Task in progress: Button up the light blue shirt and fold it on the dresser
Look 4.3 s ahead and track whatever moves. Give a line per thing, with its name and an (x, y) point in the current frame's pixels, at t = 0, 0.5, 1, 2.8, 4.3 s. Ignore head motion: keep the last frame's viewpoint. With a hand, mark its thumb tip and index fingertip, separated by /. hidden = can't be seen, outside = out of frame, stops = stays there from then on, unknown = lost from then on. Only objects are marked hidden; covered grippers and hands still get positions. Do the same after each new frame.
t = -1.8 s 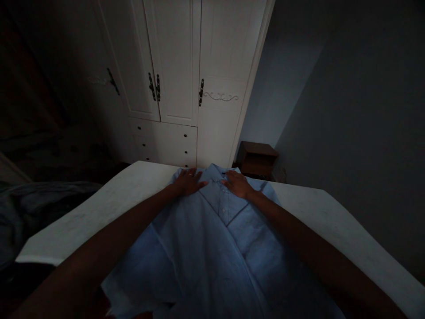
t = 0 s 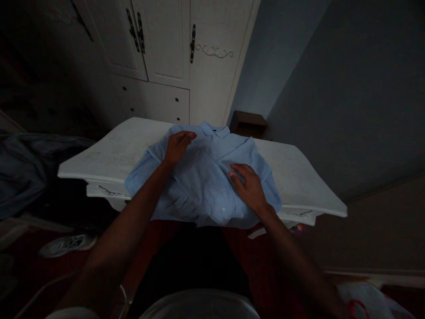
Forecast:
left hand: (193, 133)/(197, 137) (193, 185)/(198, 179) (196, 190)/(199, 179) (148, 226)/(139, 216) (148, 233)/(138, 219)
right hand: (232, 172)/(228, 166) (235, 212)/(238, 212) (245, 223)/(250, 234) (256, 242)/(265, 223) unknown

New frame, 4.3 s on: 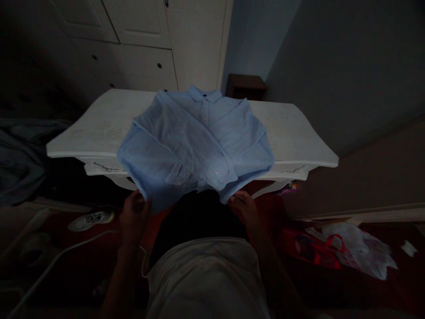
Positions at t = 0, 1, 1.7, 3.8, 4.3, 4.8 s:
light blue shirt: (197, 146) (195, 156) (194, 174) (197, 158) (198, 161) (192, 141)
left hand: (150, 199)/(138, 190) (138, 203)/(147, 198) (137, 188)/(150, 182) (142, 186)/(158, 172) unknown

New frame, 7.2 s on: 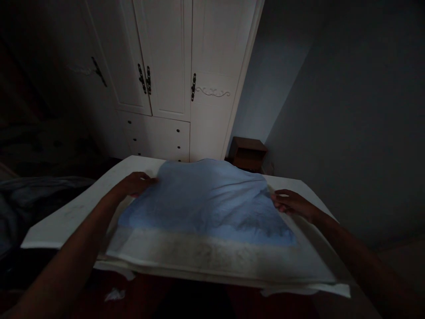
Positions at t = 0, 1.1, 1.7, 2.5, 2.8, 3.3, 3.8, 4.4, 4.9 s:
light blue shirt: (207, 202) (205, 203) (207, 210) (206, 208) (203, 207) (206, 213) (207, 214) (207, 212) (205, 207)
right hand: (270, 196)/(273, 195) (293, 249)/(285, 227) (247, 226)/(245, 198) (242, 238)/(238, 213) (253, 235)/(250, 211) (213, 175)/(221, 167) (224, 179)/(228, 172) (244, 181)/(246, 176) (243, 182)/(246, 176)

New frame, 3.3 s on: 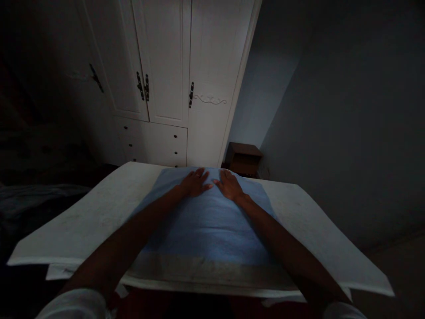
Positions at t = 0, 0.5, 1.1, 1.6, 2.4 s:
left hand: (211, 186)/(208, 173) (199, 183)/(197, 174) (182, 175)/(181, 173) (148, 165)/(149, 169) (70, 264)/(81, 261)
right hand: (213, 181)/(220, 172) (224, 185)/(228, 177) (243, 186)/(245, 182) (242, 188)/(245, 182) (178, 202)/(182, 190)

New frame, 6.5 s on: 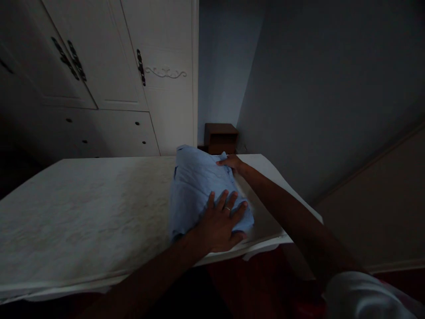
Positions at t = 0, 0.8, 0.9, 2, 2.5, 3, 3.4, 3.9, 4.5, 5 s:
light blue shirt: (205, 191) (205, 192) (205, 194) (207, 197) (206, 197) (203, 198) (207, 202) (207, 196) (203, 196) (200, 192)
left hand: (247, 236)/(247, 205) (253, 255)/(250, 217) (251, 260)/(250, 224) (172, 231)/(180, 196) (173, 228)/(191, 214) (179, 207)/(187, 206) (197, 194)/(194, 184) (202, 219)/(200, 193) (204, 248)/(208, 212) (203, 244)/(207, 206)

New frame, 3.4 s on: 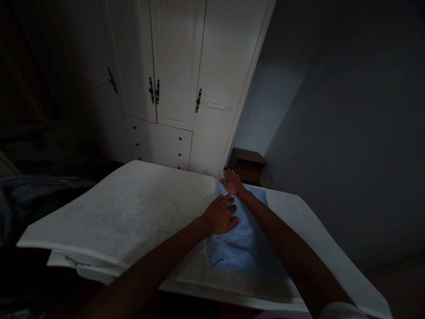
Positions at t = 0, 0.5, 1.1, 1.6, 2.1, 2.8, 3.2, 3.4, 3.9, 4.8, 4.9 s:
light blue shirt: (243, 230) (246, 224) (243, 224) (243, 220) (241, 224) (240, 228) (243, 230) (244, 230) (243, 230) (245, 222) (245, 223)
left hand: (240, 220)/(235, 209) (249, 249)/(242, 220) (248, 281)/(250, 243) (254, 275)/(251, 237) (242, 195)/(238, 189) (246, 202)/(238, 189) (246, 202)/(239, 189) (247, 202)/(239, 188) (248, 205)/(241, 189) (270, 260)/(262, 232) (270, 262)/(263, 232)
right hand: (219, 177)/(224, 171) (221, 180)/(226, 175) (209, 178)/(214, 173) (224, 174)/(223, 170) (239, 240)/(240, 216) (264, 247)/(263, 220) (258, 195)/(260, 194) (267, 196)/(266, 195) (256, 192)/(262, 199) unknown

